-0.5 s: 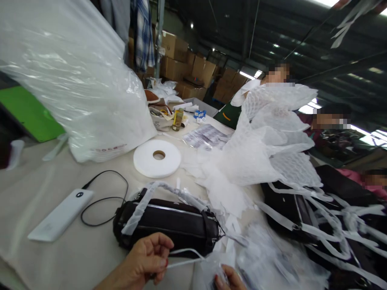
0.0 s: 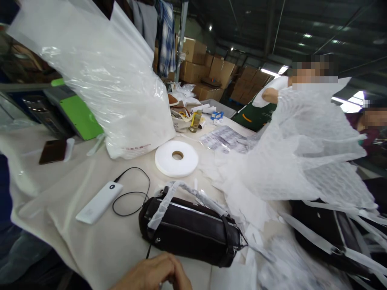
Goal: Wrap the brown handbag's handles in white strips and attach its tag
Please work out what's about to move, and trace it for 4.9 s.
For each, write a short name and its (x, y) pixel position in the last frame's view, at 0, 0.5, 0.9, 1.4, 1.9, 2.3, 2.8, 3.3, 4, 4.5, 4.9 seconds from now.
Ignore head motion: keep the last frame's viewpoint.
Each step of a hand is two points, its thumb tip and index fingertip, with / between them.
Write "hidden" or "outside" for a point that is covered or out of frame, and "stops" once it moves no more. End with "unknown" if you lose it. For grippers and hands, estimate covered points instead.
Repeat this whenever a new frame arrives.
dark brown handbag: (190, 230) (193, 233) (196, 230) (193, 229) (192, 230) (192, 228) (190, 228) (190, 228) (188, 226) (184, 224) (184, 224)
plastic-sleeved tag with string: (196, 272) (164, 263) (166, 243) (161, 242) (155, 236) (160, 238) (155, 237) (158, 236) (158, 237) (147, 240) (138, 239)

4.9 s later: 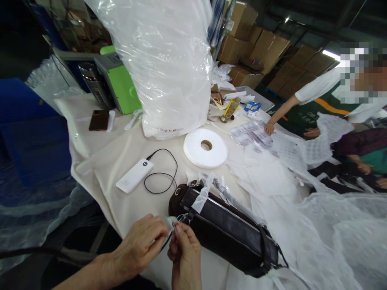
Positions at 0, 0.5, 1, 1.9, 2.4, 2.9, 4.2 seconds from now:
plastic-sleeved tag with string: (172, 226) (179, 227) (176, 228) (170, 256) (174, 239) (166, 227) hidden
left hand: (162, 234)/(163, 244) (177, 220)/(174, 226) (175, 219)/(171, 223) (154, 244)/(151, 253) (153, 271)/(165, 267) (154, 268)/(167, 247) unknown
right hand: (177, 225)/(174, 227) (178, 233)/(176, 238) (179, 228)/(178, 232) (169, 258)/(165, 249) (169, 245)/(169, 242) (171, 236)/(161, 238) (225, 257)/(219, 252)

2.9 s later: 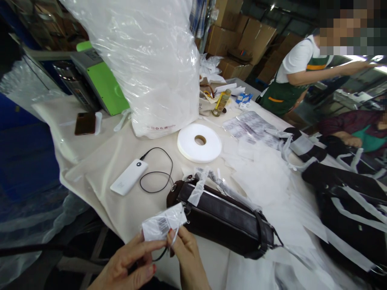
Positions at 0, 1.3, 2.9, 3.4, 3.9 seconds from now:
dark brown handbag: (221, 217) (221, 217) (216, 218) (212, 213) (214, 220)
right hand: (169, 232)/(160, 235) (224, 245)/(219, 241) (320, 206)/(330, 180) unknown

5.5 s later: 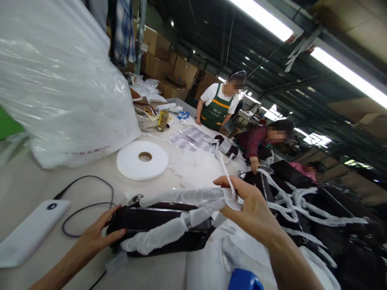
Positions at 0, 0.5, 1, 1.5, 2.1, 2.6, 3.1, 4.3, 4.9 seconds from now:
dark brown handbag: (162, 228) (162, 229) (162, 227) (163, 226) (171, 227) (166, 227) (175, 232) (163, 220) (163, 220)
plastic-sleeved tag with string: (115, 263) (115, 263) (115, 263) (115, 263) (128, 224) (137, 216) (142, 212) hidden (128, 284)
right hand: (220, 203)/(214, 188) (213, 187)/(214, 182) (212, 185)/(213, 181) (213, 190)/(217, 190) (233, 178)/(244, 187) (246, 174)/(252, 183) (252, 179)/(256, 184) (171, 250)/(173, 242) (120, 255)/(117, 262)

